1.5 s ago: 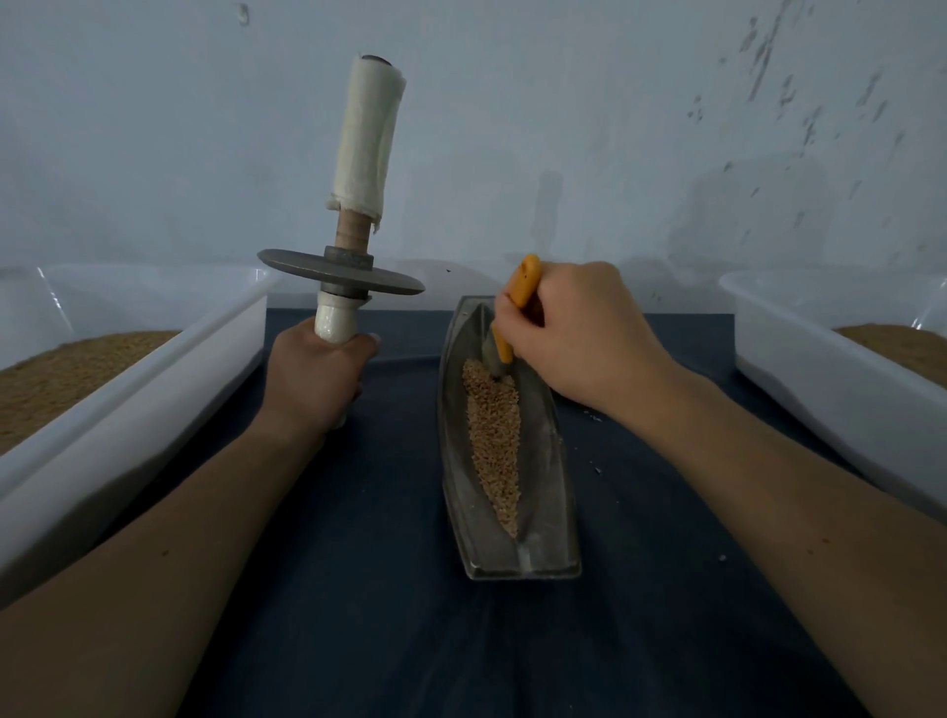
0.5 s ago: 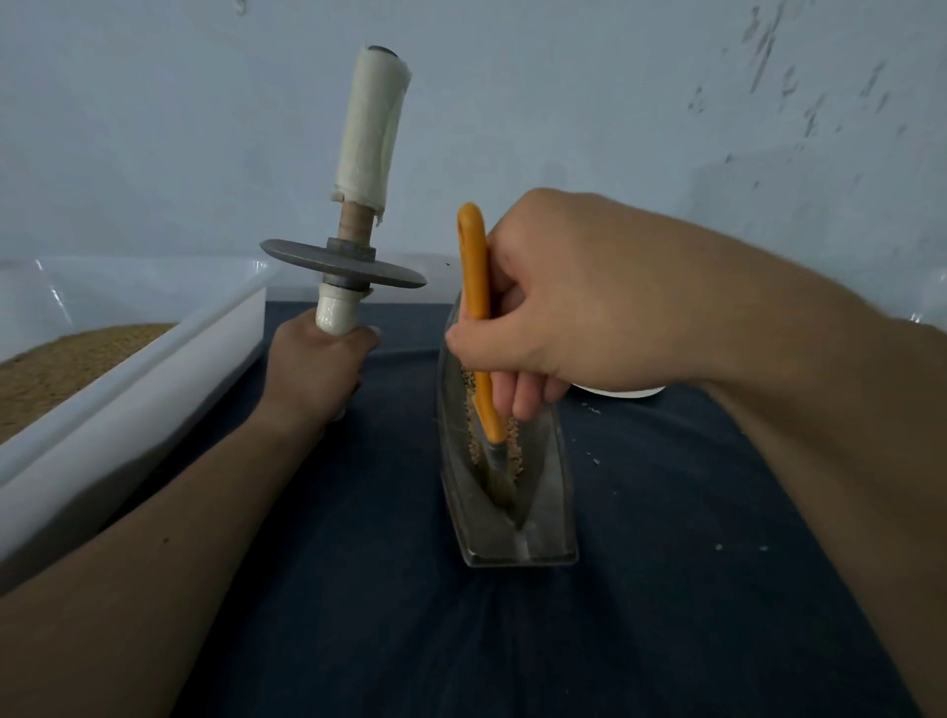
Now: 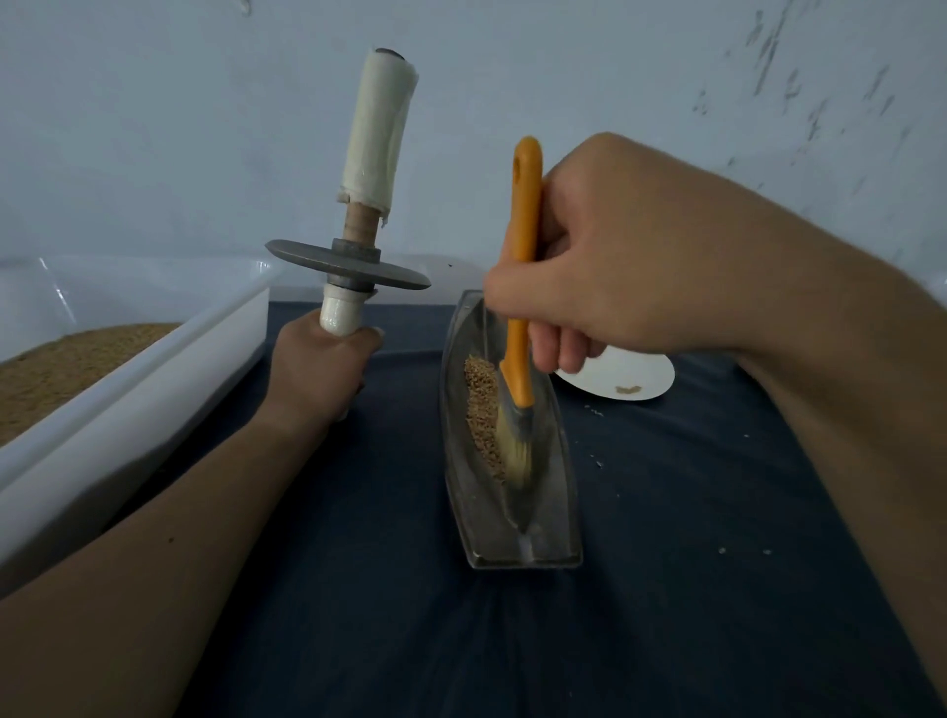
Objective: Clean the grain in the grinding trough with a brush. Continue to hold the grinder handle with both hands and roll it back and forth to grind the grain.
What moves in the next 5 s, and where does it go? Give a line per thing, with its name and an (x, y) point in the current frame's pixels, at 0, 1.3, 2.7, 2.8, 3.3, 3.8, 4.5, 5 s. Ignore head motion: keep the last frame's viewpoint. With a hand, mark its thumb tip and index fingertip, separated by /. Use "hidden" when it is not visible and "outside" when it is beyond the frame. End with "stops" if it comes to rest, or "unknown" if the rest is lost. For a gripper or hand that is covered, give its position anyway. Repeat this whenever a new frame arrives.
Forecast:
metal grinding wheel with wrapped handles: (351, 265) (356, 267) (366, 269) (365, 269) (375, 272) (377, 274) (490, 314) (496, 355)
orange-handled brush: (519, 318) (500, 335) (521, 301) (527, 296) (674, 381) (641, 396) (640, 410) (640, 410)
left hand: (378, 328)/(360, 339) (383, 329)/(365, 337) (386, 333)/(367, 343) (386, 333)/(368, 343) (392, 334)/(370, 346) (395, 335)/(371, 349) (434, 343)/(415, 339) (416, 360)/(415, 360)
right hand: (493, 291)/(523, 336) (482, 289)/(504, 314) (516, 276)/(520, 312) (524, 272)/(526, 308) (667, 383)/(634, 338) (654, 438)/(615, 375) (585, 337)/(538, 201) (566, 365)/(570, 363)

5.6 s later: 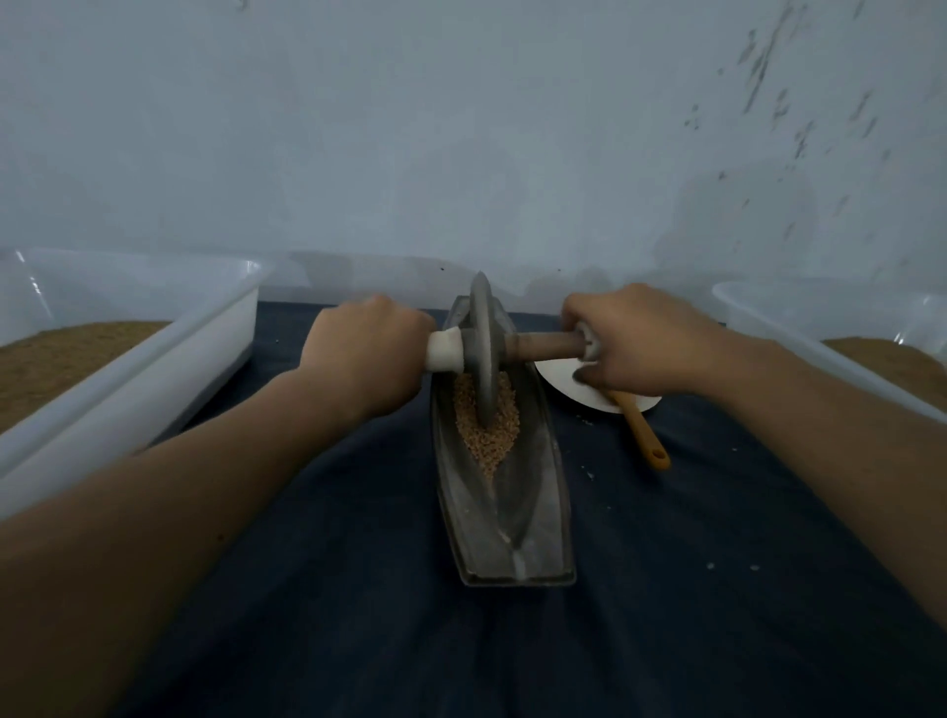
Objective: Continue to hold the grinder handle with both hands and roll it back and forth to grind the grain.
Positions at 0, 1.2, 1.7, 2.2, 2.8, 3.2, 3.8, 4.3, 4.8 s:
metal grinding wheel with wrapped handles: (484, 349) (499, 363) (496, 390) (491, 324) (490, 366) (492, 353) (486, 330) (491, 388) (491, 377)
left hand: (410, 350)/(417, 346) (411, 360)/(417, 350) (400, 435)/(398, 405) (422, 332)/(412, 321) (423, 379)/(415, 362) (426, 350)/(424, 341) (424, 333)/(422, 320) (405, 391)/(396, 378) (404, 390)/(399, 379)
right hand: (578, 374)/(568, 339) (563, 395)/(575, 384) (565, 406)/(568, 396) (541, 342)/(555, 340) (566, 381)/(575, 376) (554, 367)/(566, 368) (541, 340)/(558, 341) (577, 395)/(599, 381) (567, 376)/(584, 371)

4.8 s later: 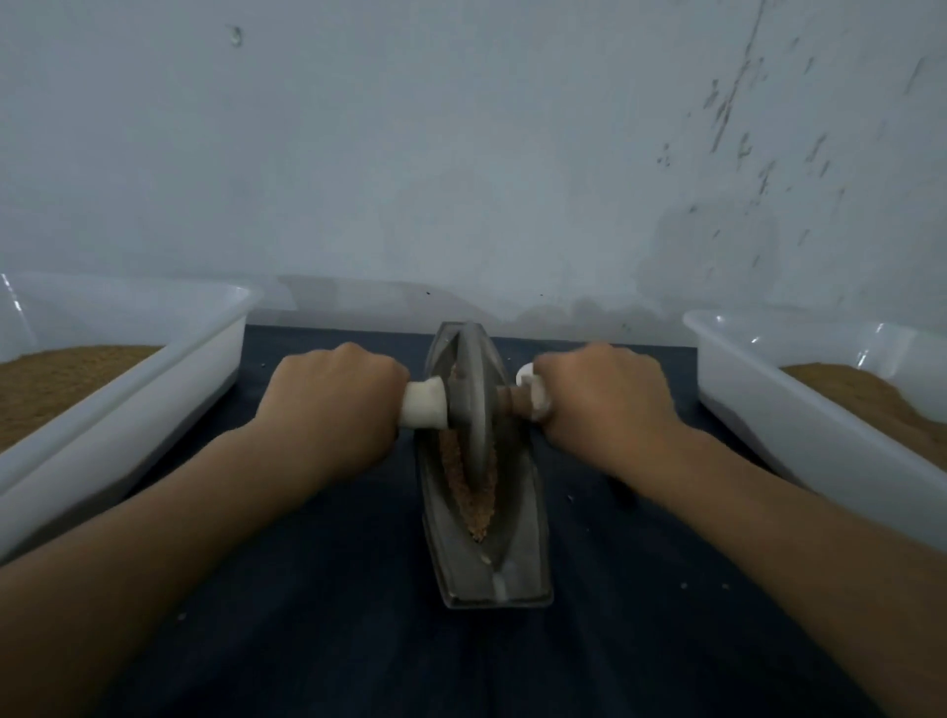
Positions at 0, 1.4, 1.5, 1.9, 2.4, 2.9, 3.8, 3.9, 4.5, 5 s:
metal grinding wheel with wrapped handles: (475, 403) (469, 390) (477, 431) (462, 355) (490, 410) (486, 429) (486, 419) (477, 372) (489, 415) (481, 420)
left hand: (389, 415)/(385, 404) (397, 393)/(392, 387) (384, 440)/(383, 420) (402, 363)/(400, 355) (394, 403)/(394, 391) (380, 449)/(376, 427) (387, 414)/(386, 401) (408, 363)/(400, 356) (390, 405)/(389, 393) (383, 436)/(376, 415)
right hand: (548, 401)/(563, 397) (536, 389)/(541, 387) (562, 434)/(579, 426) (525, 349)/(525, 350) (560, 443)/(566, 421) (570, 441)/(571, 421) (577, 450)/(587, 427) (536, 374)/(542, 371) (570, 436)/(578, 415) (570, 434)/(579, 412)

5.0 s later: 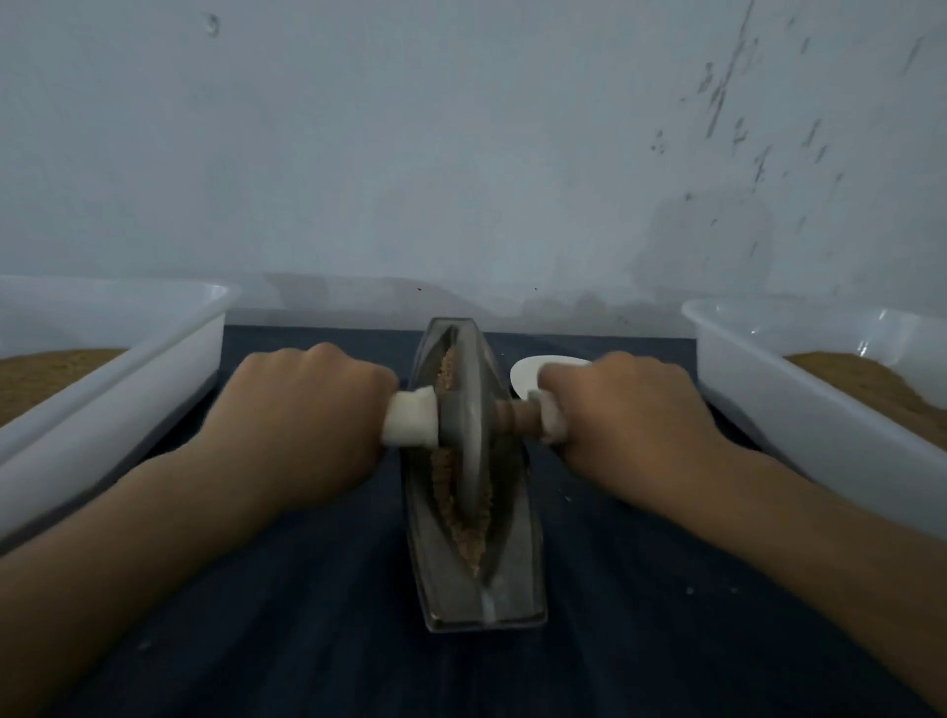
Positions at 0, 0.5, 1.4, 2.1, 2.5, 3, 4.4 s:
metal grinding wheel with wrapped handles: (472, 419) (471, 360) (468, 408) (482, 427) (480, 349) (462, 410) (463, 405)
left hand: (369, 439)/(360, 417) (398, 352)/(394, 343) (381, 410)/(375, 397) (369, 442)/(362, 412) (399, 325)/(400, 328) (356, 423)/(349, 410) (363, 416)/(359, 410)
right hand: (566, 431)/(576, 408) (532, 372)/(549, 370) (565, 423)/(574, 405) (578, 459)/(589, 428) (523, 355)/(533, 366) (563, 418)/(567, 402) (552, 407)/(559, 400)

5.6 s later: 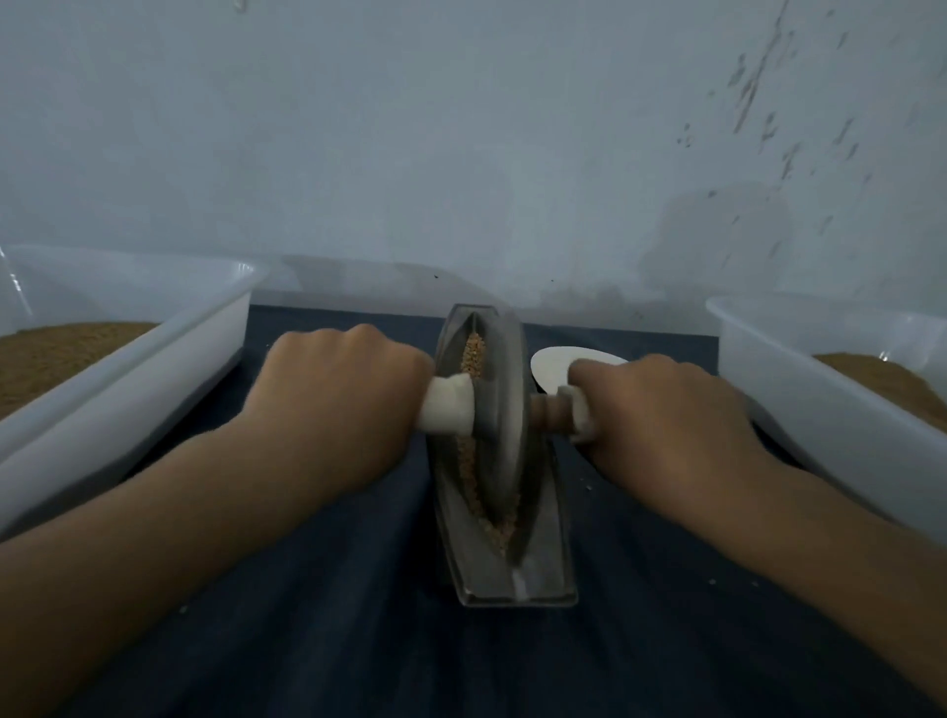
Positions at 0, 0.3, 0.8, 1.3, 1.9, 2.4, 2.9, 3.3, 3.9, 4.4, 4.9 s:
metal grinding wheel with wrapped handles: (505, 410) (486, 347) (510, 426) (487, 401) (489, 358) (476, 344) (506, 413) (490, 381) (486, 347) (493, 385) (519, 428)
left hand: (391, 418)/(390, 398) (411, 342)/(410, 336) (362, 446)/(372, 409) (396, 417)/(391, 398) (413, 359)/(413, 348) (411, 351)/(409, 346) (381, 419)/(388, 392) (404, 388)/(395, 372) (415, 344)/(409, 335) (384, 398)/(388, 382) (363, 432)/(371, 406)
right hand: (597, 433)/(606, 410) (549, 346)/(554, 344) (615, 450)/(618, 416) (586, 414)/(586, 392) (556, 369)/(558, 356) (543, 338)/(542, 332) (594, 424)/(591, 389) (566, 392)/(569, 377) (556, 342)/(557, 337) (579, 396)/(581, 380) (619, 463)/(628, 430)

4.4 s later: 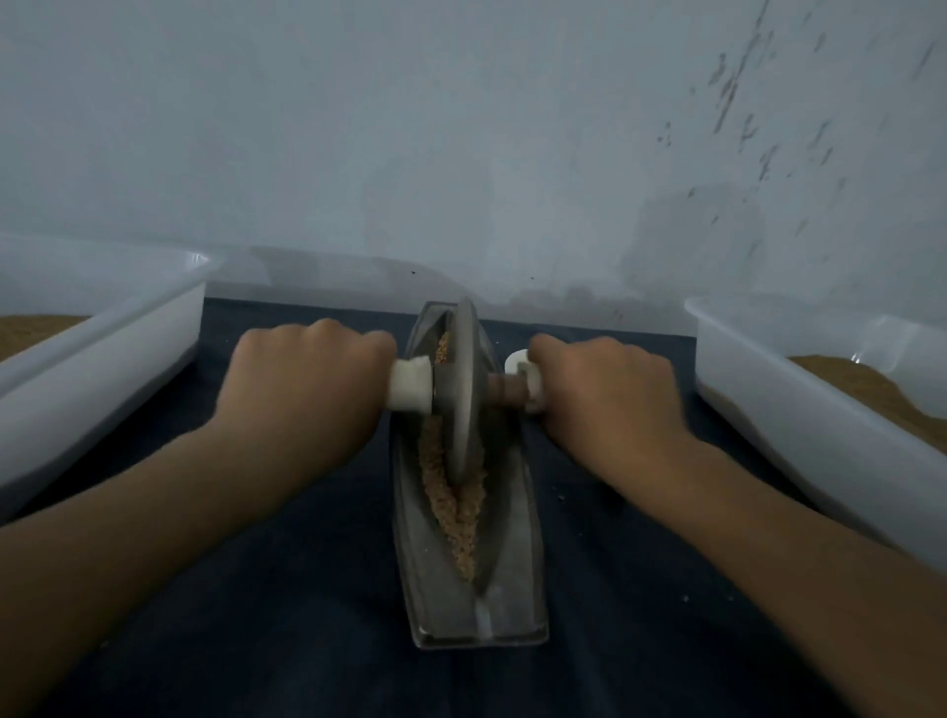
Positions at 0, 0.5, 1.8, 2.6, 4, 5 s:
metal grinding wheel with wrapped handles: (463, 388) (487, 435) (488, 431) (484, 429) (466, 377) (449, 389)
left hand: (346, 400)/(349, 385) (319, 439)/(326, 411) (322, 436)/(329, 401) (327, 440)/(334, 408) (367, 377)/(366, 366) (369, 393)/(364, 382)
right hand: (553, 399)/(555, 383) (593, 470)/(602, 436) (595, 453)/(614, 429) (584, 455)/(593, 425) (548, 390)/(561, 382) (543, 404)/(557, 390)

